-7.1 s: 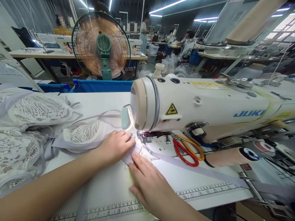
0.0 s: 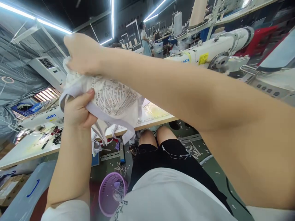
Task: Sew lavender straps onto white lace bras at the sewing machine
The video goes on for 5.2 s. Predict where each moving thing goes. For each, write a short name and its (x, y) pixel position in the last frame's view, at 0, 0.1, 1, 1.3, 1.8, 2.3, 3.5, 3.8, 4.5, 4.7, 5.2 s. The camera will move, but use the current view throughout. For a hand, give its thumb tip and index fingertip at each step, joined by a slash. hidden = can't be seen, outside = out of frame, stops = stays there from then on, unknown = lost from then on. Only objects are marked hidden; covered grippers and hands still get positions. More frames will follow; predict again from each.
white lace bra with lavender straps and red stickers: (105, 101) (108, 98) (109, 95) (112, 90) (119, 110) (121, 116) (121, 115) (122, 116) (123, 110) (122, 107) (127, 109)
left hand: (98, 90)/(89, 70) (93, 85)/(82, 61) (73, 77)/(73, 73) (79, 74)/(77, 67) (100, 104)/(100, 99) (102, 109)/(101, 103) (101, 110)/(101, 107) (101, 110)/(101, 107) (105, 94)/(104, 92) (109, 92)/(108, 91) (116, 95)/(114, 95)

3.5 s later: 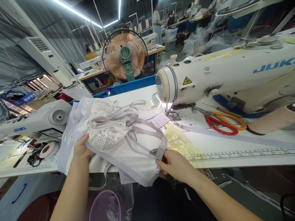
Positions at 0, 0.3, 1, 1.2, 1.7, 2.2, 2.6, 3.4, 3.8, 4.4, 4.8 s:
white lace bra with lavender straps and red stickers: (122, 146) (122, 147) (124, 136) (124, 129) (131, 130) (131, 131) (129, 128) (130, 129) (135, 130) (130, 124) (129, 124)
left hand: (89, 133)/(91, 125) (89, 132)/(91, 124) (96, 108)/(96, 102) (105, 102)/(104, 99) (115, 104)/(113, 102) (115, 104)/(112, 104) (115, 103)/(113, 101) (115, 102)/(113, 100) (136, 114)/(136, 117) (151, 113)/(149, 116) (151, 114)/(148, 117)
right hand: (158, 161)/(161, 166) (157, 161)/(161, 166) (150, 128)/(150, 128) (150, 121)/(152, 123) (150, 118)/(150, 119) (149, 118)/(151, 119) (149, 116)/(152, 118) (150, 114)/(153, 117) (150, 113)/(149, 113) (151, 113)/(149, 113) (151, 113)/(154, 116)

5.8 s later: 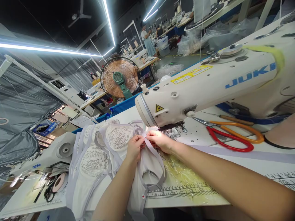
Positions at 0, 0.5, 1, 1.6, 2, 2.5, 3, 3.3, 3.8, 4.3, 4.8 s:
white lace bra with lavender straps and red stickers: (124, 153) (123, 153) (122, 153) (123, 154) (123, 153) (122, 154) (126, 153) (126, 155) (128, 160) (125, 156) (127, 159)
left hand: (146, 137)/(144, 140) (146, 137)/(144, 139) (146, 137)/(144, 140) (145, 137)/(144, 140) (146, 137)/(143, 140) (145, 137)/(143, 140) (141, 138)/(141, 141) (141, 139)/(141, 142) (140, 138)/(139, 141) (135, 138)/(134, 141) (136, 138)/(134, 142)
right hand: (144, 137)/(148, 138) (144, 136)/(149, 138) (144, 135)/(149, 138) (144, 136)/(148, 138) (144, 136)/(148, 138) (143, 136)/(148, 138) (141, 143)/(146, 142) (142, 143)/(146, 143) (142, 147)/(147, 146) (142, 150)/(147, 149) (142, 152)/(148, 152)

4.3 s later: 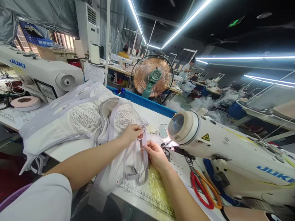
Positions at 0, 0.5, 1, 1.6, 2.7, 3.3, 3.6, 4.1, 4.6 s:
left hand: (146, 131)/(142, 133) (144, 132)/(141, 133) (141, 130)/(140, 131) (142, 130)/(140, 131) (145, 133)/(143, 135) (150, 139)/(146, 139) (150, 136)/(146, 136) (150, 135)/(146, 134) (149, 136)/(145, 133)
right hand: (145, 145)/(145, 147) (143, 146)/(145, 150) (142, 149)/(143, 152) (142, 148)/(144, 152) (144, 145)/(143, 149) (148, 139)/(148, 143) (148, 140)/(147, 144) (150, 138)/(148, 143) (152, 136)/(151, 141)

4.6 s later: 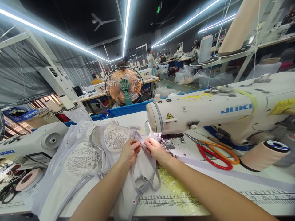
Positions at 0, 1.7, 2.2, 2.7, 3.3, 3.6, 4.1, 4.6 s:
white lace bra with lavender straps and red stickers: (120, 157) (126, 152) stops
left hand: (141, 142)/(137, 142) (149, 133)/(145, 135) stops
right hand: (144, 141)/(146, 145) (147, 136)/(145, 141) stops

